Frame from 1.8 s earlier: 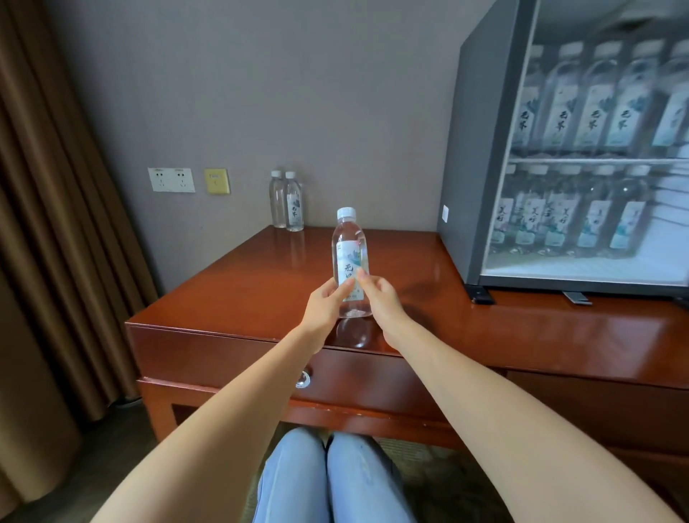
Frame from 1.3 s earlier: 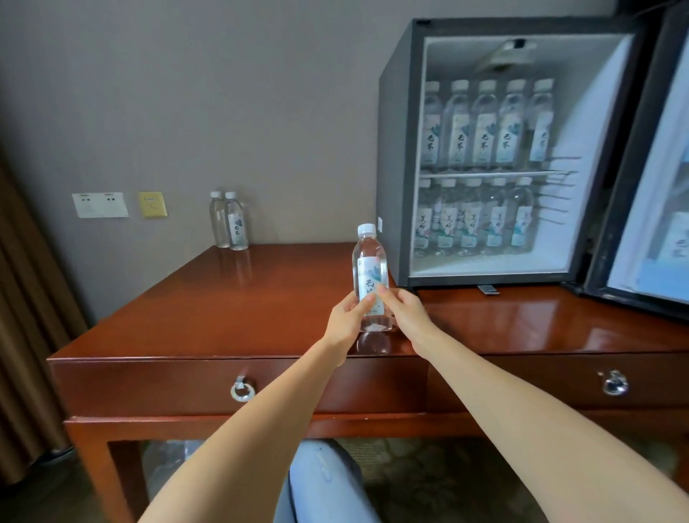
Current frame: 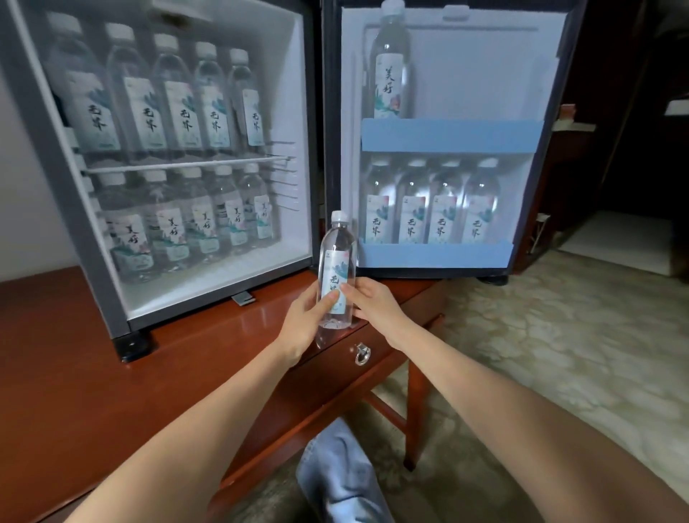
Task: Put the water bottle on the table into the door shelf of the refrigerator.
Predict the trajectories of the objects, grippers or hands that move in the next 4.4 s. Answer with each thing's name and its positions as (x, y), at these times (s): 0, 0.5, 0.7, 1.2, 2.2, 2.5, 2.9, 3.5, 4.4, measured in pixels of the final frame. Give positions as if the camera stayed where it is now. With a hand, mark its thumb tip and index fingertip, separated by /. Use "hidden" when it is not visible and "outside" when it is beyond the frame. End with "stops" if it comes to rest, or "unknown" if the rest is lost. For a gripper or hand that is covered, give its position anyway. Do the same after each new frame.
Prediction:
clear water bottle with white cap: (337, 271) (364, 142) (403, 44) (443, 29) (433, 64) (433, 66) (433, 70) (433, 70) hidden
left hand: (337, 292)/(342, 279) (367, 183)/(371, 164) (399, 98)/(408, 73) (433, 83)/(431, 45) (414, 113)/(429, 83) (414, 114)/(426, 87) (378, 152)/(394, 115) (107, 308)/(129, 270) outside
right hand: (338, 286)/(335, 284) (371, 175)/(369, 163) (407, 93)/(408, 79) (437, 82)/(447, 58) (428, 93)/(444, 102) (430, 97)/(440, 102) (418, 143)/(447, 102) (166, 279)/(164, 257) outside

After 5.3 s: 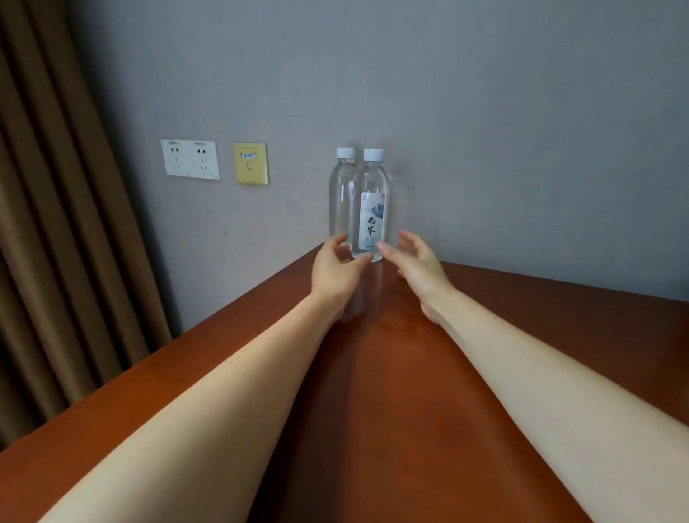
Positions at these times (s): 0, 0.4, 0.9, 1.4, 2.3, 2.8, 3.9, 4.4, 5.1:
clear water bottle with white cap: (372, 206) (372, 206) (374, 209) (374, 215) (402, 274) (468, 341) hidden hidden hidden
left hand: (372, 250)/(347, 231) (364, 233)/(351, 223) (367, 233)/(356, 224) (372, 227)/(363, 240) (401, 288)/(391, 319) (475, 383)/(464, 381) unknown
right hand: (376, 245)/(395, 229) (376, 223)/(370, 222) (381, 217)/(375, 223) (377, 223)/(367, 237) (415, 275)/(404, 309) (510, 362)/(451, 385) unknown

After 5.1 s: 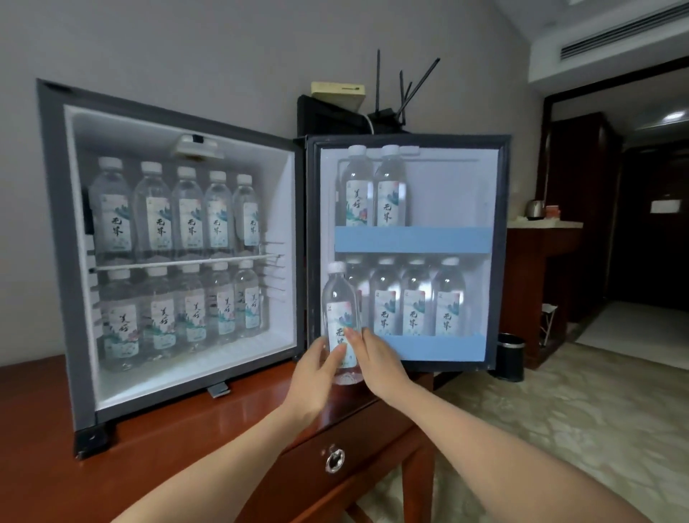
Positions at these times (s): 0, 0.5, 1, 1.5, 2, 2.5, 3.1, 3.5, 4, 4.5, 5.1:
clear water bottle with white cap: (341, 322) (438, 161) (429, 169) (424, 186) (424, 190) (425, 190) (425, 190) (425, 190) (425, 190) (425, 190) hidden
left hand: (345, 342)/(344, 337) (427, 193)/(432, 186) (418, 201)/(420, 180) (401, 237)/(407, 210) (406, 242)/(410, 215) (409, 244)/(408, 215) (402, 265)/(408, 222) (390, 288)/(405, 245) (321, 343)/(329, 336) (140, 392)/(149, 386) outside
right hand: (345, 328)/(348, 345) (434, 178)/(435, 198) (424, 191)/(428, 188) (424, 198)/(438, 192) (417, 205)/(438, 201) (421, 210)/(439, 194) (419, 227)/(445, 198) (416, 260)/(433, 227) (356, 317)/(348, 312) (193, 369)/(181, 380) outside

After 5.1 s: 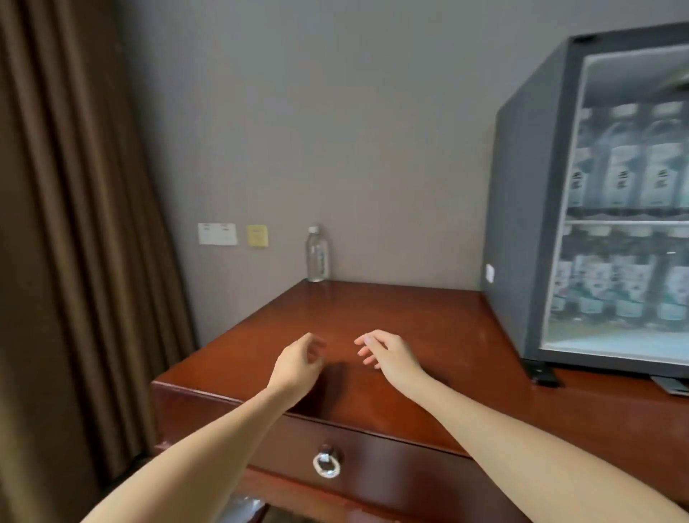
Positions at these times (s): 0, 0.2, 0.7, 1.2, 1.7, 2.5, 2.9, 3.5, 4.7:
left hand: (318, 356)/(326, 348) (284, 354)/(290, 346) (286, 339)/(294, 331) (294, 330)/(299, 322) (303, 303)/(302, 294) (321, 280)/(308, 272) (320, 272)/(306, 261) (315, 256)/(316, 259) (311, 263)/(309, 276)
right hand: (369, 337)/(356, 348) (341, 331)/(328, 341) (334, 322)/(324, 331) (331, 316)/(324, 321) (329, 294)/(327, 291) (321, 274)/(326, 269) (326, 256)/(321, 258) (319, 257)/(312, 262) (317, 263)/(320, 275)

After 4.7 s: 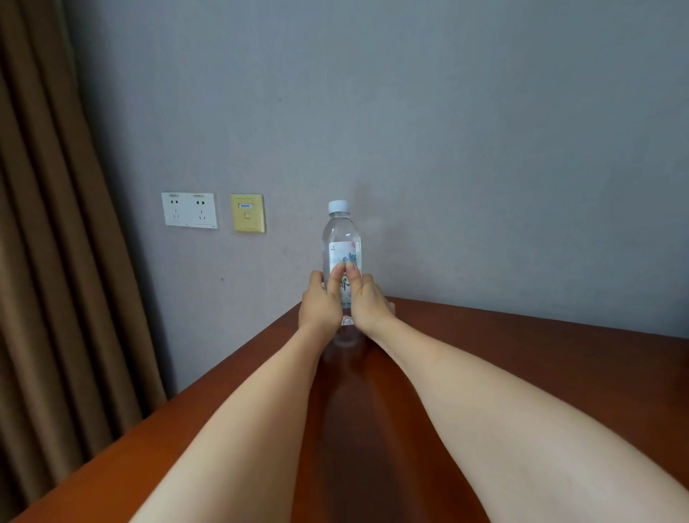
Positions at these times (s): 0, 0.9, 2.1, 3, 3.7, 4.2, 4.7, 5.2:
clear water bottle with white cap: (341, 262) (348, 311) hidden hidden hidden hidden hidden hidden
left hand: (338, 262)/(332, 286) (340, 305)/(328, 340) outside unknown
right hand: (348, 262)/(352, 283) (355, 301)/(357, 328) outside/(406, 516) unknown

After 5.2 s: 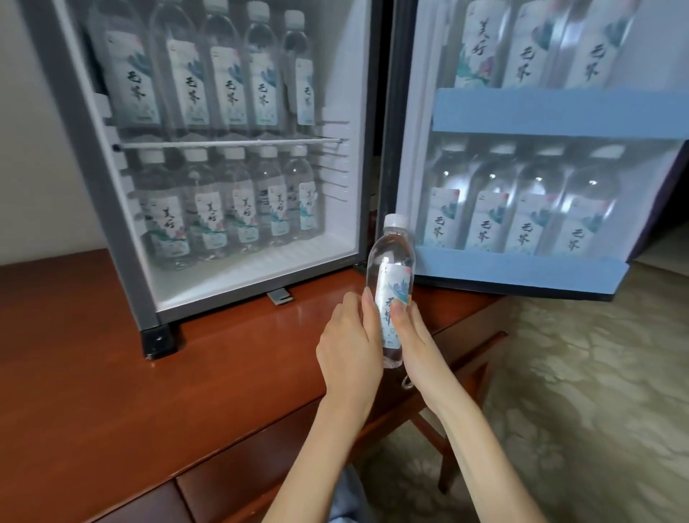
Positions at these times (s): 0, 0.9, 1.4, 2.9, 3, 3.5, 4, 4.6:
clear water bottle with white cap: (391, 290) (505, 236) (636, 109) outside outside (663, 18) (655, 27) (655, 31)
left hand: (369, 293)/(369, 320) (473, 238)/(478, 268) (587, 112)/(581, 155) (623, 88)/(654, 23) (616, 101)/(640, 67) (621, 101)/(624, 93) (612, 106)/(624, 94) (603, 114)/(622, 94)
right hand: (391, 304)/(378, 297) (503, 253)/(491, 243) (619, 140)/(607, 125) outside (687, 13)/outside (652, 39)/(664, 29) (649, 41)/(662, 39) (654, 29)/outside

